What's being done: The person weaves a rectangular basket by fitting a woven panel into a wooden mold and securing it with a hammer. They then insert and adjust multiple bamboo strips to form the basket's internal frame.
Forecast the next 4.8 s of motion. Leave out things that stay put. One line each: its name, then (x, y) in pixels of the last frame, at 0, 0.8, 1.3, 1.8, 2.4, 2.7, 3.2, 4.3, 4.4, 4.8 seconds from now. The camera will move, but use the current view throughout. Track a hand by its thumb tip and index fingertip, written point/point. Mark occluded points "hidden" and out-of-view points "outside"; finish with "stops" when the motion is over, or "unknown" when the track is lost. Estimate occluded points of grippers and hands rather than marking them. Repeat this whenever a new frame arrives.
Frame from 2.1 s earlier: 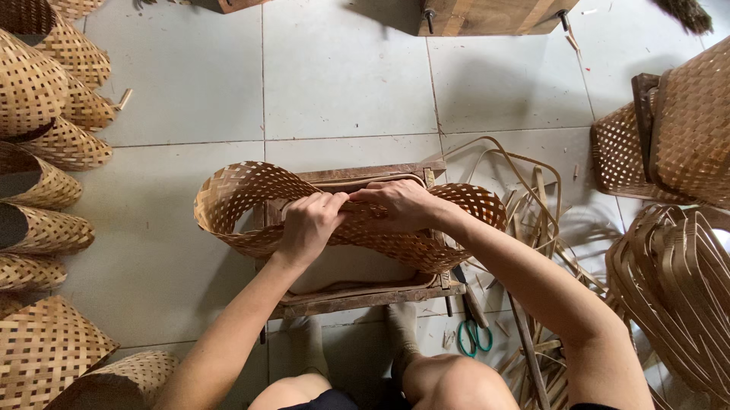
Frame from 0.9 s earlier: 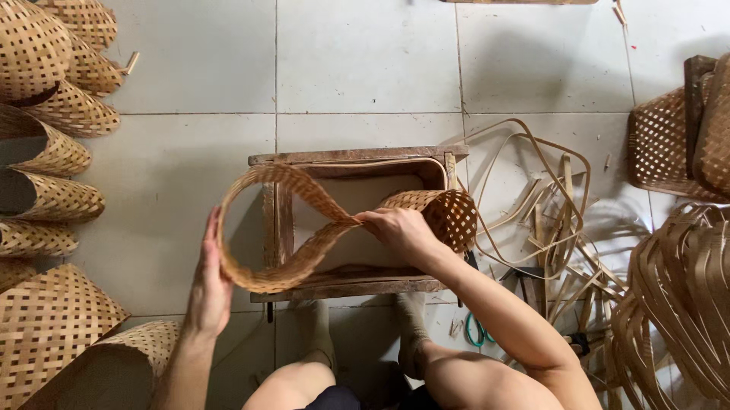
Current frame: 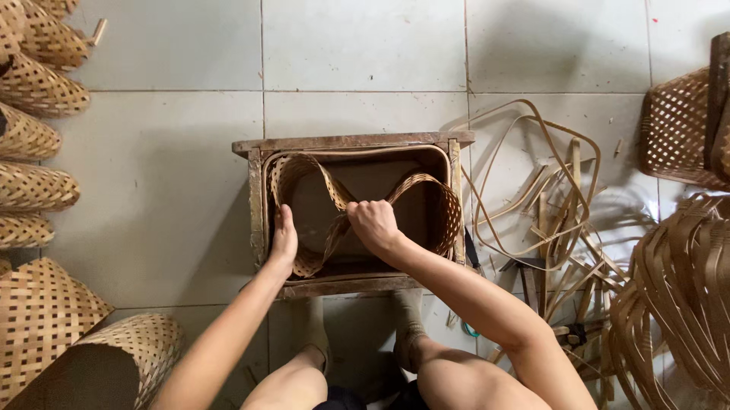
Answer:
left hand: (285, 205)/(279, 210) (338, 215)/(336, 210) (343, 220)/(340, 217) (376, 281)/(368, 241) (285, 172)/(267, 137) (283, 170)/(271, 142) (308, 267)/(303, 231) (368, 270)/(380, 255) stops
right hand: (360, 216)/(362, 218) (371, 226)/(364, 196) (436, 233)/(433, 226) (425, 216)/(428, 211) (347, 190)/(341, 181) (350, 191)/(340, 186) (367, 224)/(360, 201) (390, 271)/(390, 254) (410, 291)/(405, 253) (446, 296)/(438, 270)

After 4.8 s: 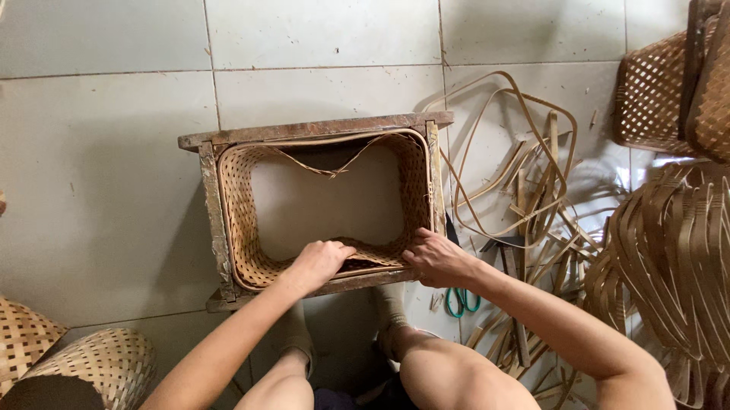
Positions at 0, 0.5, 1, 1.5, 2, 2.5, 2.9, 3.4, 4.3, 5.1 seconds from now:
woven bamboo panel loop: (325, 208) (328, 208) (327, 205) (324, 206) (342, 217) (341, 216) (344, 221) (341, 223) (340, 219) (337, 218)
wooden-handled knife: (453, 236) (453, 236) (453, 236) (467, 257) (493, 260) (325, 123) (304, 103) (301, 100) (227, 101) (194, 117)
left hand: (343, 261)/(351, 251) (338, 172)/(334, 173) (315, 173)/(293, 136) (220, 166)/(216, 159) (235, 173)/(229, 171) (237, 172)/(230, 169) (236, 173)/(230, 171) (233, 170)/(227, 172) (237, 183)/(211, 167) (231, 175)/(201, 161)
right hand: (422, 284)/(414, 258) (419, 146)/(424, 141) (462, 201)/(466, 195) (460, 282)/(465, 277) (481, 254)/(477, 238) (272, 155)/(269, 136) (262, 146)/(267, 134) (254, 149)/(276, 138) (236, 152)/(242, 149) (214, 135)/(224, 131)

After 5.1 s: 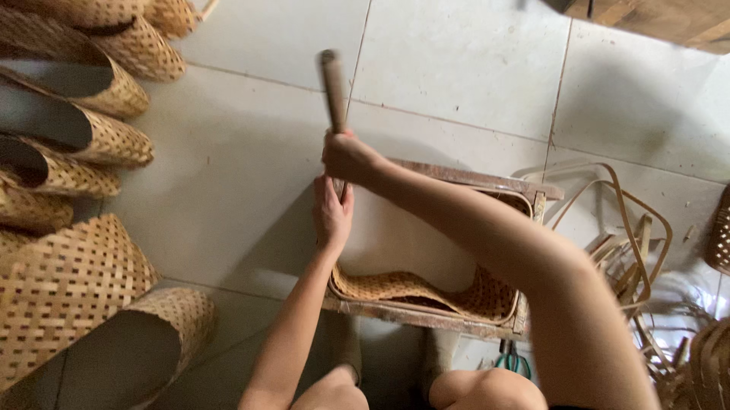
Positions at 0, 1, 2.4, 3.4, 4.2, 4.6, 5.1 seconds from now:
woven bamboo panel loop: (428, 251) (435, 253) (424, 259) (434, 261) (429, 264) (427, 270) (419, 260)
wooden-handled knife: (339, 128) (570, 380) (494, 393) stops
left hand: (350, 185)/(332, 166) (338, 322)/(342, 298) (452, 214)/(464, 169) (447, 209)/(451, 174) (446, 206)/(444, 179) (451, 205)/(439, 182) (455, 205)/(446, 177)
right hand: (343, 146)/(354, 146) (562, 327)/(556, 320) (421, 240)/(419, 224) (458, 215)/(455, 193) (452, 197)/(457, 195) (437, 228)/(436, 223) (405, 225)/(403, 213)

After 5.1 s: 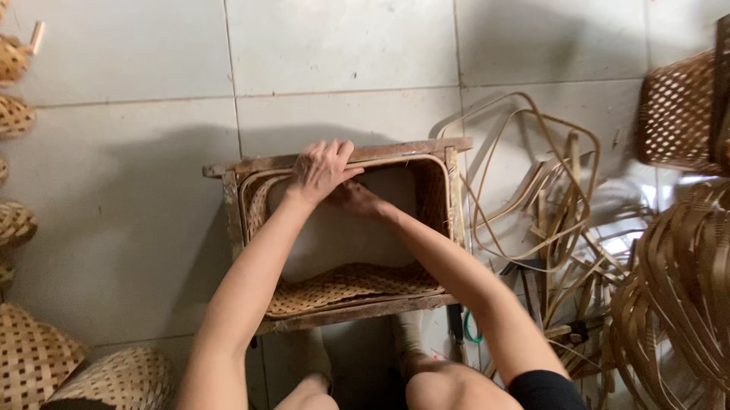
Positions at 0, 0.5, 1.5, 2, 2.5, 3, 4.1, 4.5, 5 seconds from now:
rectangular bamboo strip hoop: (513, 177) (513, 177) (561, 144) (391, 171) (377, 222) (362, 239) (350, 230) stops
left hand: (361, 173)/(344, 150) (360, 313)/(370, 282) (367, 276)/(366, 257) (451, 295)/(473, 255) (406, 279)/(411, 268) (401, 293)/(405, 284) (339, 198)/(342, 172) (347, 189)/(345, 190) (340, 170)/(342, 160)
right hand: (335, 207)/(332, 196) (350, 284)/(340, 276) (518, 225)/(521, 220) (440, 238)/(435, 207) (459, 140)/(453, 123) (393, 167)/(398, 165) (442, 222)/(424, 197) (429, 222)/(428, 201) (403, 222)/(400, 204)

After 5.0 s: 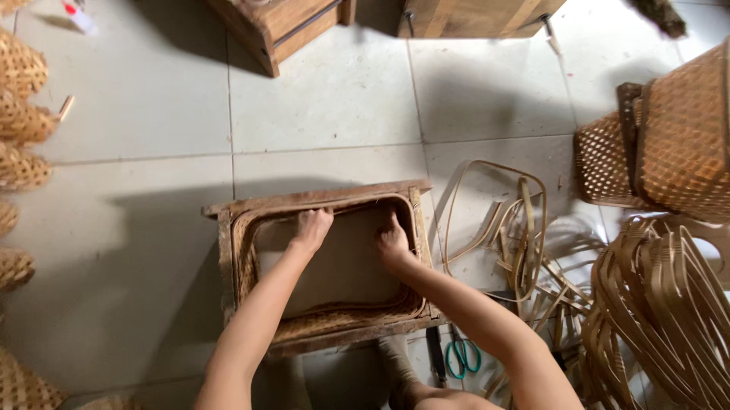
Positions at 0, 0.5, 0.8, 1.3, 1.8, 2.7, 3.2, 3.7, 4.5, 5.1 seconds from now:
wooden-handled knife: (438, 367) (438, 367) (438, 367) (438, 367) (438, 367) (466, 306) (434, 324) (457, 319) (379, 333) (351, 322)
left hand: (323, 210)/(325, 201) (285, 307)/(281, 308) (286, 303)/(282, 304) (307, 314)/(328, 309) (350, 318)/(352, 310) (360, 316)/(361, 311) (355, 315)/(363, 308) (363, 314)/(364, 306) (276, 321)/(278, 310) (274, 354)/(274, 326)
right hand: (382, 256)/(379, 240) (349, 307)/(334, 298) (338, 286)/(337, 280) (350, 307)/(343, 304) (464, 265)/(455, 259) (438, 295)/(437, 276) (393, 317)/(381, 300) (395, 320)/(380, 302) (339, 343)/(321, 322) (304, 338)/(294, 323)

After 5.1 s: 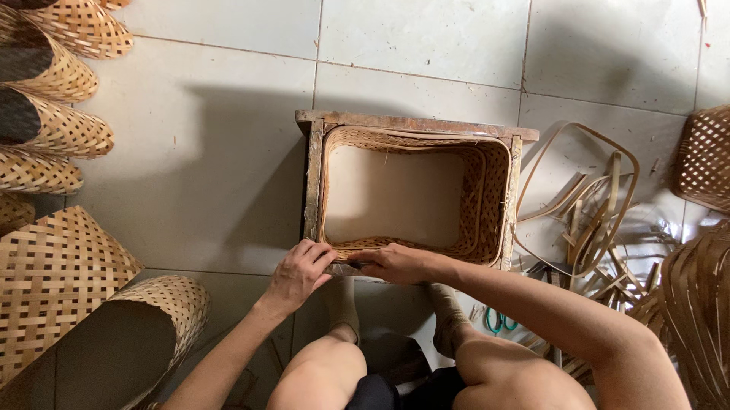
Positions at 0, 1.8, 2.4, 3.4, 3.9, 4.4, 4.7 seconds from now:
wooden-handled knife: (416, 268) (476, 312) stops
rectangular bamboo strip hoop: hidden outside outside (444, 210) (431, 203) (434, 206) (422, 192)
left hand: (327, 279)/(333, 253) (356, 241)/(359, 236) (369, 248)/(375, 232) (342, 257)/(345, 240) (342, 264)/(338, 254) (345, 266)/(334, 257) (351, 284)/(331, 260)
right hand: (361, 271)/(349, 255) (720, 316)/outside outside (415, 279)/(382, 259) (402, 280)/(371, 259) (394, 275)/(369, 259) (385, 267)/(366, 256)

